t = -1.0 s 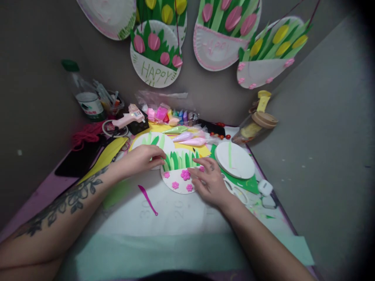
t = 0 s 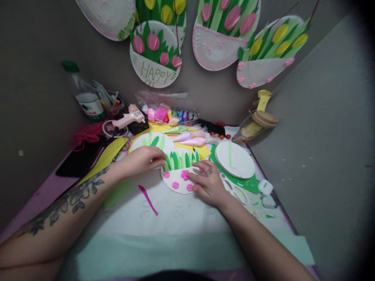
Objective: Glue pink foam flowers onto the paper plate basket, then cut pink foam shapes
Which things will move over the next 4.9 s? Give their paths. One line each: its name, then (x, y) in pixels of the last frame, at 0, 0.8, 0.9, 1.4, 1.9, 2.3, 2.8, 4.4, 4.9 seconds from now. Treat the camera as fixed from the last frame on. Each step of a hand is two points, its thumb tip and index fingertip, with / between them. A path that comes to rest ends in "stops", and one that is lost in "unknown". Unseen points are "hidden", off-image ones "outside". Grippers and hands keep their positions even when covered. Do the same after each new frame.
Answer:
paper plate basket with pink foam flowers: (182, 171) (182, 171) (182, 172) (183, 172) (185, 173) (184, 173) (183, 174) (282, 83) (274, 76)
left hand: (165, 163)/(165, 162) (165, 162)/(166, 162) (165, 162)/(165, 162) (162, 161)/(161, 164) (156, 177)/(153, 178) stops
right hand: (190, 186)/(186, 176) (189, 187)/(186, 173) (188, 190)/(185, 173) (212, 172)/(204, 155) (207, 171)/(201, 169) (207, 172)/(200, 170) (189, 190)/(182, 177) (273, 47)/(282, 43) (272, 39)/(277, 37)

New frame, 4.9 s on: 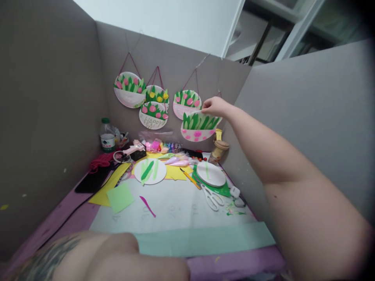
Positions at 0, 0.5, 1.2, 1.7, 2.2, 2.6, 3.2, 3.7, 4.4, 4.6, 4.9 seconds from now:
paper plate basket with pink foam flowers: (200, 126) (191, 137) (179, 189) (228, 156) (210, 176) (208, 169) stops
right hand: (203, 114)/(204, 113) (195, 124)/(198, 125) (176, 172)/(178, 172) (225, 139)/(227, 143) (208, 161)/(208, 162) (183, 166)/(182, 166) (178, 160)/(175, 159) (173, 164)/(173, 159) (182, 160)/(182, 160) (187, 167)/(187, 169) (191, 186)/(187, 187)

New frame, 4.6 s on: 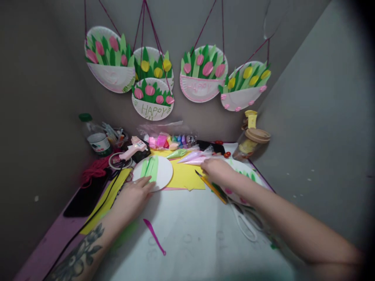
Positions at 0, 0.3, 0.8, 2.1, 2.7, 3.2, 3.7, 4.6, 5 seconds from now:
yellow sheet with a jagged cut edge: (185, 175) (185, 175) (185, 175) (187, 175) (198, 173) (191, 169) (188, 167) stops
yellow craft knife: (212, 188) (212, 188) (212, 188) (221, 218) (220, 212) (219, 208) stops
left hand: (149, 193)/(155, 186) (171, 202)/(174, 201) (178, 186)/(175, 187) (178, 187)/(177, 188) (189, 173)/(196, 159) (185, 178)/(188, 176) unknown
right hand: (205, 173)/(203, 174) (212, 201)/(205, 199) (212, 199)/(208, 198) (201, 183)/(200, 183) (204, 189)/(199, 187) (198, 177)/(194, 176) (198, 176)/(195, 177) (199, 177)/(198, 178) (199, 174)/(199, 177)

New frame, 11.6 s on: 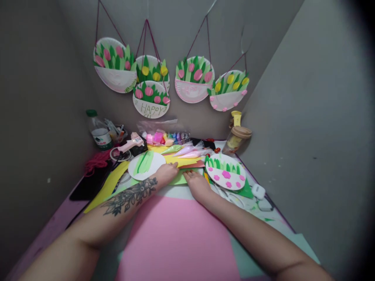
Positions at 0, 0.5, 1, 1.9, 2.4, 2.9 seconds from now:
left hand: (179, 173)/(181, 173) (177, 169)/(180, 169) (156, 178)/(163, 179) (104, 197)/(110, 196) (114, 194)/(114, 192) (111, 196)/(111, 194)
right hand: (189, 179)/(185, 175) (194, 176)/(193, 176) (201, 186)/(197, 187) (195, 211)/(188, 201) unknown

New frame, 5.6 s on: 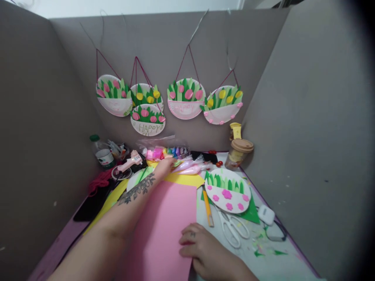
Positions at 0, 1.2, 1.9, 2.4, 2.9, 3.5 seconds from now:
large pink sheet: (163, 230) (162, 233) (179, 229) (187, 272) (182, 223) (177, 223)
light green piping bag: (177, 163) (183, 158) (177, 163) stops
left hand: (172, 165)/(176, 165) (179, 162)/(182, 158) (132, 215)/(142, 220) (146, 242)/(148, 211) (138, 239)/(146, 224) (136, 226)/(141, 228)
right hand: (194, 259)/(182, 263) (193, 258)/(183, 260) (197, 272)/(184, 261) outside (198, 227)/(202, 239) (188, 218)/(194, 226)

